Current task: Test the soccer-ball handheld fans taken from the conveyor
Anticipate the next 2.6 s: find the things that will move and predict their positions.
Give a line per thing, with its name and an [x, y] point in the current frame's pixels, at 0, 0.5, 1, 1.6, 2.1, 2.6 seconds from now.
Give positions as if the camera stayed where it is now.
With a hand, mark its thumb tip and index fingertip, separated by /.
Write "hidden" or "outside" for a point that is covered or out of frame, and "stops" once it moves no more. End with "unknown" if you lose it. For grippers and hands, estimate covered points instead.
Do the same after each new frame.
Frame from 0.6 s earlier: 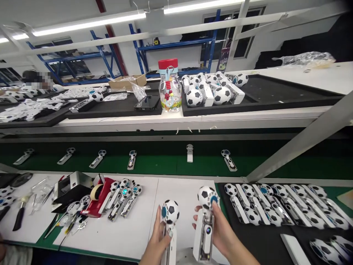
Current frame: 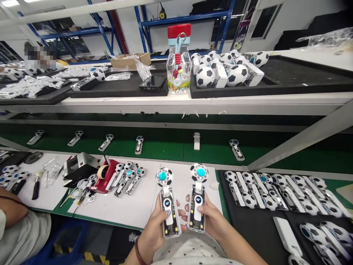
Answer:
soccer-ball handheld fan: [168, 203] [173, 201] stops
left hand: [173, 211]/[165, 191] [180, 207]/[170, 182] stops
right hand: [197, 206]/[193, 195] [199, 210]/[193, 197] [200, 208]/[193, 195] [199, 209]/[193, 198] [201, 211]/[193, 196] [201, 215]/[192, 195]

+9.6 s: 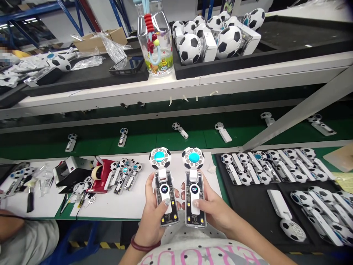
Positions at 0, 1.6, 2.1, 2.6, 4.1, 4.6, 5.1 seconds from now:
soccer-ball handheld fan: [164, 187] [136, 194] [142, 184] [144, 180] [181, 128] stops
soccer-ball handheld fan: [194, 187] [209, 183] [213, 181] [215, 180] [198, 133] stops
soccer-ball handheld fan: [122, 137] [122, 137] [122, 137] [122, 137] [155, 127] [174, 140] [176, 191]
left hand: [172, 196]/[154, 173] [138, 191]/[149, 173] unknown
right hand: [193, 200]/[190, 169] [207, 199]/[194, 176] unknown

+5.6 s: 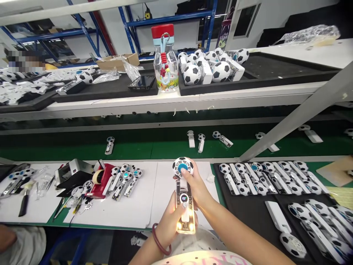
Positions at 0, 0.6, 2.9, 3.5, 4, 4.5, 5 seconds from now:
soccer-ball handheld fan: [184, 195] [183, 200] [199, 186] [174, 127] stops
soccer-ball handheld fan: [110, 145] [110, 145] [110, 145] [110, 145] [135, 140] [146, 144] [177, 157]
left hand: [186, 201]/[186, 198] [185, 213]/[186, 200] [163, 193]/[165, 191] [157, 171]/[160, 171] [142, 150]/[140, 150] unknown
right hand: [181, 167]/[184, 160] [176, 179]/[176, 168] [199, 187]/[200, 187] [196, 184]/[198, 187] unknown

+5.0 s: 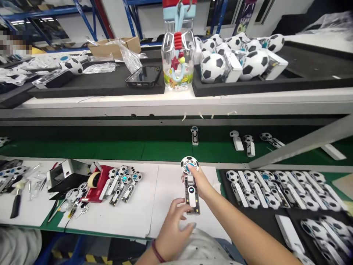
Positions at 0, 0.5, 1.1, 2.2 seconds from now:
soccer-ball handheld fan: [191, 185] [197, 231] [195, 241] [200, 234]
left hand: [188, 219]/[192, 207] [202, 232]/[198, 218] [201, 242]/[193, 215] [202, 245]/[197, 218]
right hand: [187, 164]/[188, 164] [190, 191]/[190, 187] [187, 192]/[187, 192] [190, 206]/[180, 203]

